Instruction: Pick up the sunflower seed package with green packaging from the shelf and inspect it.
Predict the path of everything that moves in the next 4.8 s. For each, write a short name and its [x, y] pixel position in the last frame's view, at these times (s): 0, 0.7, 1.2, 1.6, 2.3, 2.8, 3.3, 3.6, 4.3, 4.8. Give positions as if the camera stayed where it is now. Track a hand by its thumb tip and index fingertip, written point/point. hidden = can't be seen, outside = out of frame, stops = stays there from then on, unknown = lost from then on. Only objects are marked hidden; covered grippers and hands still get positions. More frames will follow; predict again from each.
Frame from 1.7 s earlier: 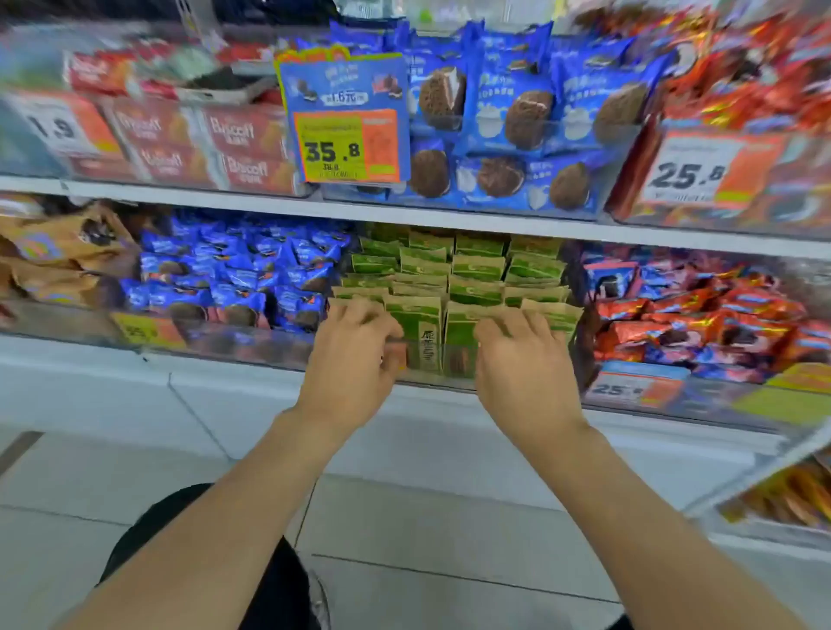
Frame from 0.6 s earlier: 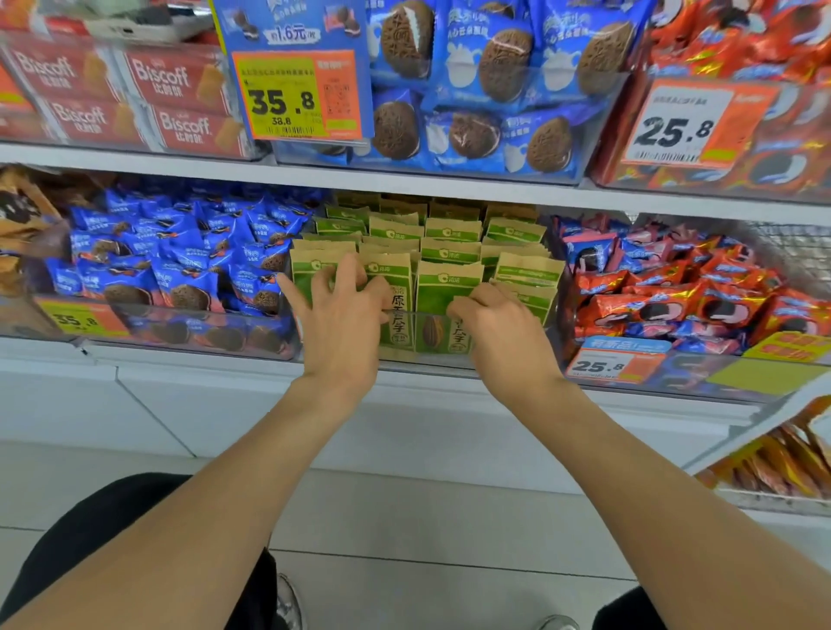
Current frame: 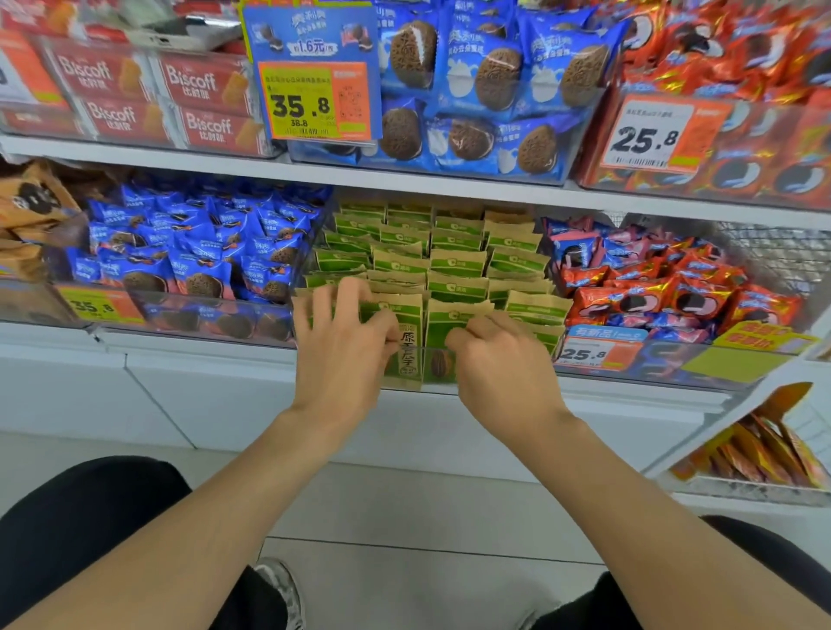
green sunflower seed packet: [322, 299] [340, 323] [338, 321] [327, 282] [396, 378] [422, 384] [389, 327] [422, 292] [446, 312] [451, 305]
left hand: [388, 348]/[383, 335] [328, 314]/[318, 291] [313, 314]/[318, 311] [277, 246]/[291, 238] [388, 280]/[373, 308] [421, 327]/[425, 342] [375, 302]/[384, 315] [428, 338]/[414, 357] [424, 363]/[414, 379] [424, 360]/[411, 375]
right hand: [482, 381]/[466, 361] [411, 296]/[403, 283] [416, 311]/[402, 285] [403, 297]/[392, 269] [408, 315]/[387, 334] [449, 343]/[418, 357] [387, 399]/[408, 369] [432, 352]/[446, 369] [438, 345]/[455, 358] [438, 327]/[468, 317]

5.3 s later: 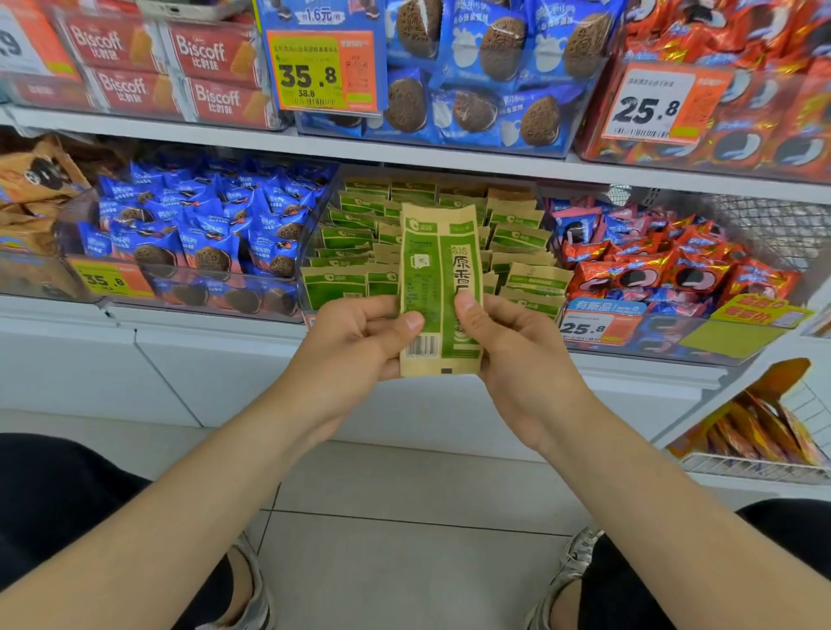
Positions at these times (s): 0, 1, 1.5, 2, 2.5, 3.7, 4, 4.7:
green sunflower seed packet: [440, 290] [418, 294] [419, 294] [431, 298] [413, 384] [387, 342] [353, 313] [358, 300]
left hand: [414, 322]/[433, 311] [401, 310]/[373, 302] [449, 324]/[417, 335] [426, 332]/[432, 345] [407, 303]/[414, 327] [365, 328]/[383, 330] [365, 336]/[370, 322] [351, 315]/[365, 311]
right hand: [459, 300]/[444, 297] [448, 308]/[433, 311] [445, 329]/[435, 323] [453, 323]/[440, 323] [424, 330]/[429, 348] [394, 338]/[406, 301] [380, 333]/[383, 324] [370, 284]/[367, 268]

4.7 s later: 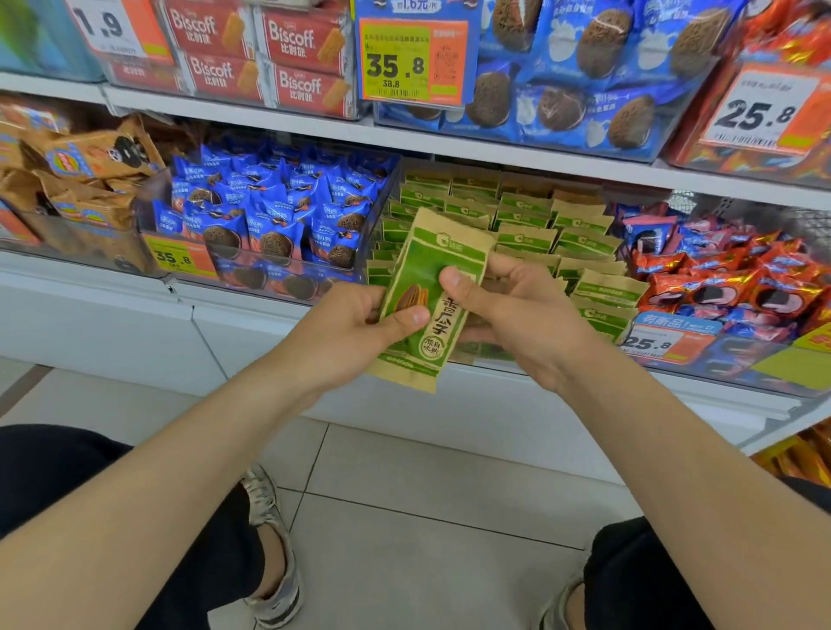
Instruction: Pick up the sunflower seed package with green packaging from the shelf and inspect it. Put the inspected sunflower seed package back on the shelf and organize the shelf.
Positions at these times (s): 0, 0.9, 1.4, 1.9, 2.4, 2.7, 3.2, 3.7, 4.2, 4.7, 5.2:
green sunflower seed packet: [432, 299] [388, 272] [385, 283] [392, 292] stops
green sunflower seed packet: hidden hidden [407, 257] [399, 254] [441, 195] [413, 275] [439, 311] [454, 311] [459, 316] [472, 297] [482, 284]
left hand: [421, 313]/[433, 309] [369, 248]/[389, 247] [403, 264]/[389, 240] [404, 275]/[377, 236] [371, 254]/[364, 238] [402, 202]/[419, 231] [444, 228]/[394, 235] [451, 248]/[451, 270] [441, 258]/[446, 279] [458, 268]/[446, 305] [455, 274]/[442, 327]
right hand: [445, 282]/[439, 266] [399, 279]/[408, 270] [415, 278]/[428, 275] [413, 236]/[414, 241] [507, 130]/[497, 134] [445, 191]/[442, 184] [462, 257]/[441, 280] [476, 265]/[455, 273] [471, 284]/[458, 292] [475, 281]/[471, 315] [474, 304]/[476, 332]

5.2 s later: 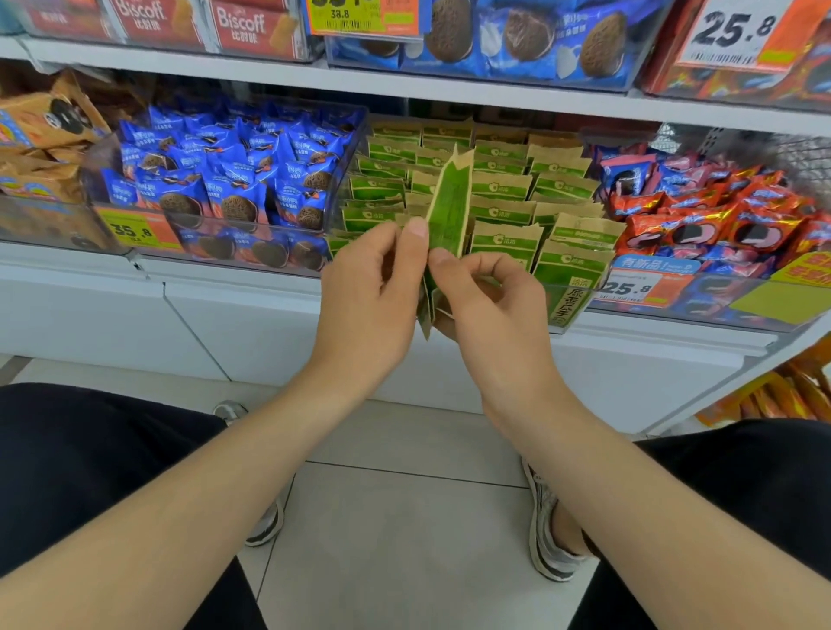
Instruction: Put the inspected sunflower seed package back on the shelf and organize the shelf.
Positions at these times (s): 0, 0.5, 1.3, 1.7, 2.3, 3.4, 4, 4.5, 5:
green sunflower seed packet: [448, 227] [445, 222] [459, 226] [435, 227] [419, 216] [393, 301] [412, 326] [453, 329] [445, 199]
left hand: [417, 218]/[408, 275] [417, 244]/[419, 279] [425, 252]/[421, 282] [390, 248]/[402, 267] [415, 247]/[391, 230] [379, 233]/[384, 263] [406, 272]/[413, 287] [433, 340]/[452, 327] [381, 233]/[370, 237]
right hand: [441, 249]/[446, 281] [450, 239]/[437, 272] [466, 242]/[480, 210] [468, 248]/[433, 246] [461, 251]/[453, 247] [397, 336]/[405, 330] [428, 273]/[428, 285] [444, 255]/[484, 269] [445, 219]/[454, 192]

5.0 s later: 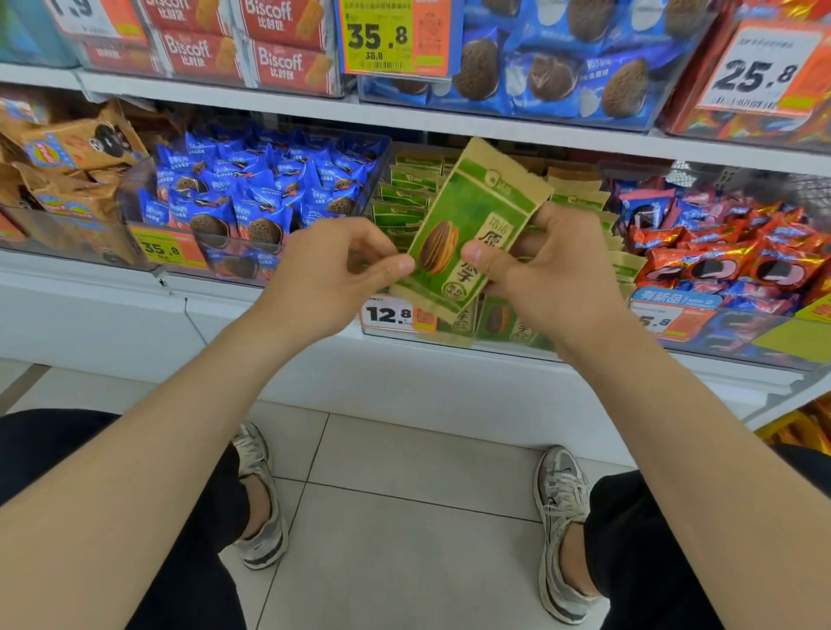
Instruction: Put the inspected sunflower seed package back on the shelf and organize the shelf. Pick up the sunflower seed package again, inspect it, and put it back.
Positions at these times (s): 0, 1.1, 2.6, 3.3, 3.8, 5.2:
green sunflower seed packet: [470, 231] [388, 201] [389, 231] hidden hidden hidden
green sunflower seed packet: hidden hidden [389, 204] [402, 217] [390, 225] [406, 201]
left hand: [405, 262]/[394, 265] [388, 282]/[392, 238] [392, 237]/[345, 274] [386, 258]/[373, 270] [373, 284]/[378, 265] [384, 238]/[375, 242]
right hand: [470, 251]/[479, 225] [396, 198]/[420, 176] [404, 216]/[400, 213] [430, 187]/[434, 188] [397, 213]/[403, 196] [432, 170]/[430, 167]

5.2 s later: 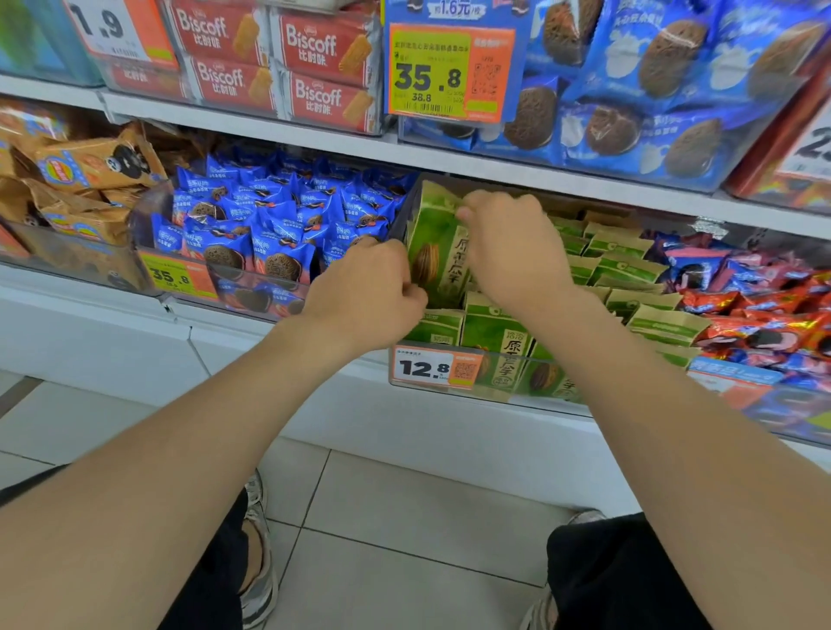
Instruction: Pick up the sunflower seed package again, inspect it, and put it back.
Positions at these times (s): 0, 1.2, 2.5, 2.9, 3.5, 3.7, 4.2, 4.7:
green sunflower seed packet: [439, 247] [471, 317] [497, 254] [497, 250] [472, 254] [469, 254] [495, 241] [461, 295]
left hand: [415, 289]/[405, 292] [483, 232]/[457, 265] [476, 292]/[485, 320] [457, 279]/[465, 305] [451, 286]/[461, 278] [443, 284]/[422, 260] [463, 295]/[492, 283] [462, 265]/[445, 293]
right hand: [471, 217]/[467, 213] [494, 232]/[482, 271] [507, 241]/[498, 305] [519, 232]/[500, 262] [523, 250]/[487, 268] [519, 256]/[489, 269] [505, 286]/[509, 260] [470, 324]/[469, 307]

